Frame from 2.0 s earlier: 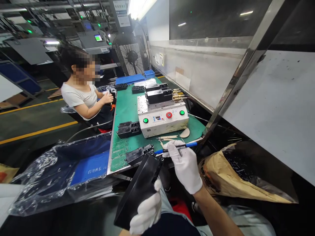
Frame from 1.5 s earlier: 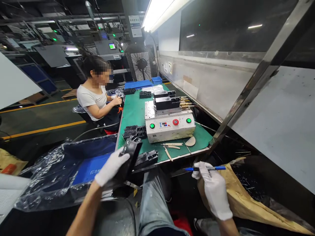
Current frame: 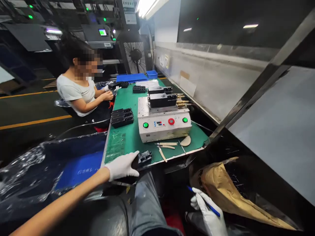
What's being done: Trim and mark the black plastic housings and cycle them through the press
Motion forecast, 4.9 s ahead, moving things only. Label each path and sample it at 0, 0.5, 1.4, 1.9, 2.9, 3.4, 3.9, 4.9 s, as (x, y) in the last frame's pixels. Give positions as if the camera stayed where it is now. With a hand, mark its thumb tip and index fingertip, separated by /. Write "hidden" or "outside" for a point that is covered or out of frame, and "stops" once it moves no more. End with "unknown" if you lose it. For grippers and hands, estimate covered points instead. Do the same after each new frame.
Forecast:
black plastic housing: (138, 161) (141, 166) (145, 167) (135, 176) hidden hidden hidden (160, 205)
blue marker pen: (204, 201) (166, 232) outside outside (197, 183) (193, 177) (201, 174) (189, 176)
left hand: (137, 165)/(138, 150) (141, 163)/(140, 153) (133, 159)/(145, 158) (140, 163)/(148, 162) unknown
right hand: (195, 194)/(192, 191) (159, 223)/(153, 211) (163, 227)/(155, 220) (158, 235)/(149, 225) (187, 177)/(180, 178) (184, 170)/(177, 171) (189, 169)/(183, 171) (177, 172)/(172, 177)

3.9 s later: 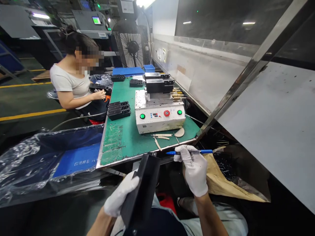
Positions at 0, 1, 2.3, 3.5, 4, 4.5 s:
black plastic housing: hidden (156, 181) (153, 172) (119, 117) stops
blue marker pen: (190, 152) (180, 154) (168, 167) (194, 111) (189, 110) hidden
right hand: (180, 149)/(175, 151) (170, 151)/(166, 156) (159, 164)/(157, 168) (190, 111)/(189, 114) (185, 112)/(185, 115) unknown

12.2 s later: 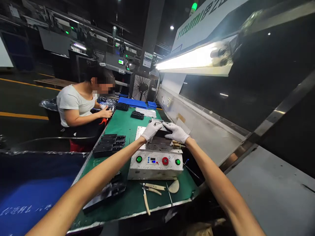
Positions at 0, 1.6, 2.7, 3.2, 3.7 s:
thin metal rod: (169, 195) (169, 195) (163, 197) (171, 185) (181, 170)
left hand: (162, 125)/(163, 124) (154, 120)/(152, 120) (161, 218)/(158, 229) outside (187, 204)/(180, 198)
right hand: (166, 136)/(162, 122) (167, 122)/(168, 121) (167, 210)/(163, 205) unknown

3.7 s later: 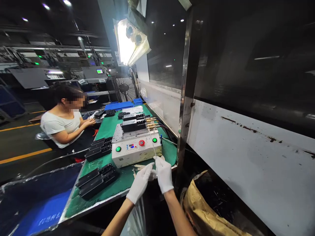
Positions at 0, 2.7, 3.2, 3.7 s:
thin metal rod: (153, 144) hidden (149, 145) (150, 174)
cream-handled cutters: (135, 174) (135, 174) (134, 174) (128, 186)

